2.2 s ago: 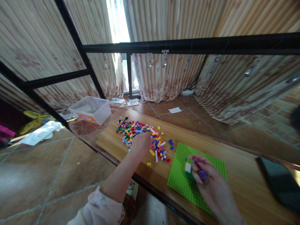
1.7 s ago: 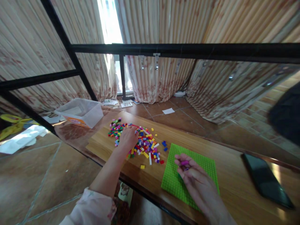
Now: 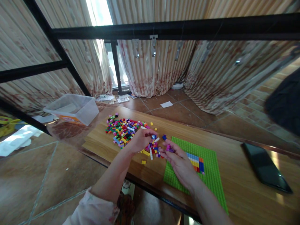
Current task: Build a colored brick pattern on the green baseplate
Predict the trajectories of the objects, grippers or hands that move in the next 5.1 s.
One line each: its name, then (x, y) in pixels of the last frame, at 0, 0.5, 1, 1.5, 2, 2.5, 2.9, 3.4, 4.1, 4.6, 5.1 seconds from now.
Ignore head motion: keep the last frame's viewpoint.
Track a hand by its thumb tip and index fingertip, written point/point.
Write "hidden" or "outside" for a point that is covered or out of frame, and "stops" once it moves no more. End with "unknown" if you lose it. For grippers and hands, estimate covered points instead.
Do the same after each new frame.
purple and magenta bricks: (170, 149) (171, 149) (166, 145) (164, 144) stops
blue brick: (154, 137) (161, 140) (163, 140) (171, 144) (176, 146) (190, 145) (200, 148) (201, 152) (189, 152) stops
left hand: (154, 140)/(158, 137) (162, 145)/(164, 144) (163, 145)/(163, 149) (160, 144)/(168, 144) (151, 139)/(156, 139) (158, 141)/(163, 142) (169, 151)/(172, 151) (161, 148)/(166, 148) (186, 148)/(189, 145) (179, 148)/(184, 149) (183, 148)/(185, 152)
right hand: (166, 150)/(166, 141) (164, 150)/(165, 137) (165, 147)/(166, 136) (170, 145)/(167, 140) (179, 144)/(175, 139) (192, 144)/(192, 139) (200, 148)/(200, 143) (197, 155)/(197, 146) (189, 156)/(189, 146) (191, 155)/(187, 151) (191, 155)/(186, 152)

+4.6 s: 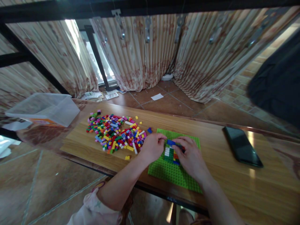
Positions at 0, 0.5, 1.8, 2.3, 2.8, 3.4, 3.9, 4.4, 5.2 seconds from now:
left hand: (163, 140)/(168, 140) (166, 140)/(169, 143) (166, 139)/(170, 141) (166, 141)/(170, 143) (166, 142)/(171, 143) (166, 139)/(168, 144) (169, 140)/(170, 142) (166, 139)/(168, 144) (142, 136)/(147, 136)

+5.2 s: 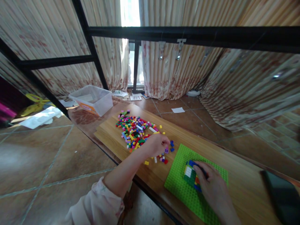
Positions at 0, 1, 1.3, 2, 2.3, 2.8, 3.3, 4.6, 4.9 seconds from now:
lilac square brick: hidden (166, 150) (167, 150) (196, 160) (205, 162) (197, 165) (197, 167) stops
left hand: (165, 146)/(170, 147) (166, 151)/(167, 152) (166, 150)/(167, 151) (198, 161)/(198, 160) (190, 155)/(192, 155) (187, 158)/(191, 157) (188, 165)/(199, 164) (189, 167)/(198, 168) (182, 153)/(187, 154)
right hand: (195, 166)/(192, 163) (194, 166)/(192, 162) (193, 165)/(190, 161) (195, 165)/(194, 157) (204, 165)/(202, 161) (199, 167)/(195, 162) (199, 167)/(195, 164) (197, 168)/(196, 160) (186, 179)/(191, 159)

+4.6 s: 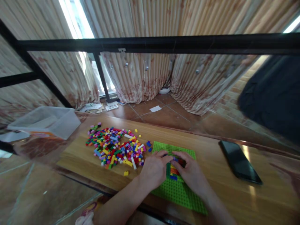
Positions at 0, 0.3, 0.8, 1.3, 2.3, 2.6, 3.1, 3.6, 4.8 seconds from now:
red brick: hidden hidden hidden hidden hidden (136, 160) (136, 154) (160, 155) (183, 158)
left hand: (165, 162)/(173, 160) (157, 152)/(162, 151) (130, 143)/(135, 141) (126, 144)/(130, 144) (130, 148)/(134, 148) (137, 165)/(136, 162) (135, 157)/(134, 158) (161, 159)/(160, 161) (171, 154)/(173, 158)
right hand: (172, 160)/(171, 153) (167, 174)/(167, 154) (169, 173)/(168, 155) (170, 173)/(168, 155) (170, 174)/(168, 155) (170, 174)/(167, 155) (168, 174)/(167, 155) (171, 162)/(171, 150) (182, 162)/(179, 155)

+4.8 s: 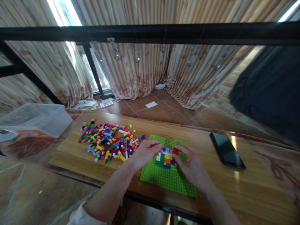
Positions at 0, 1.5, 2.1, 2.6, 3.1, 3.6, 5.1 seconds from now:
left hand: (164, 146)/(166, 150) (161, 148)/(165, 147) (163, 155)/(172, 152) (166, 156)/(172, 154) (158, 148)/(164, 142) (133, 140)/(138, 139) (144, 138)/(146, 140)
right hand: (174, 154)/(172, 148) (172, 152)/(168, 148) (171, 151)/(167, 149) (171, 152)/(168, 148) (174, 148)/(171, 149) (174, 150)/(172, 151) (179, 144)/(176, 144)

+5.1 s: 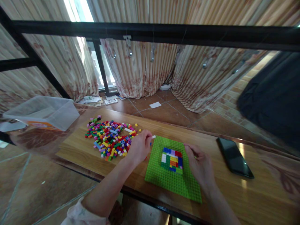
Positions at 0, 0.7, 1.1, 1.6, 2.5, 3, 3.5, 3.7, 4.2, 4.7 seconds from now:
small white brick: (154, 137) (182, 152) (185, 157) (182, 155) (182, 156) stops
left hand: (151, 138)/(152, 140) (183, 155)/(183, 157) (165, 146)/(166, 143) (166, 153)/(167, 148) (166, 154)/(167, 148) (165, 155)/(167, 150) (165, 155)/(167, 151) (165, 155)/(168, 150) (145, 137)/(148, 135) (149, 144)/(149, 144)
right hand: (186, 147)/(182, 146) (184, 152)/(182, 148) (187, 153)/(184, 151) (182, 153)/(178, 150) (181, 153)/(179, 151) (180, 154)/(178, 152) (178, 155)/(178, 154) (181, 153)/(179, 152) (182, 151)/(181, 155) (181, 153)/(180, 156)

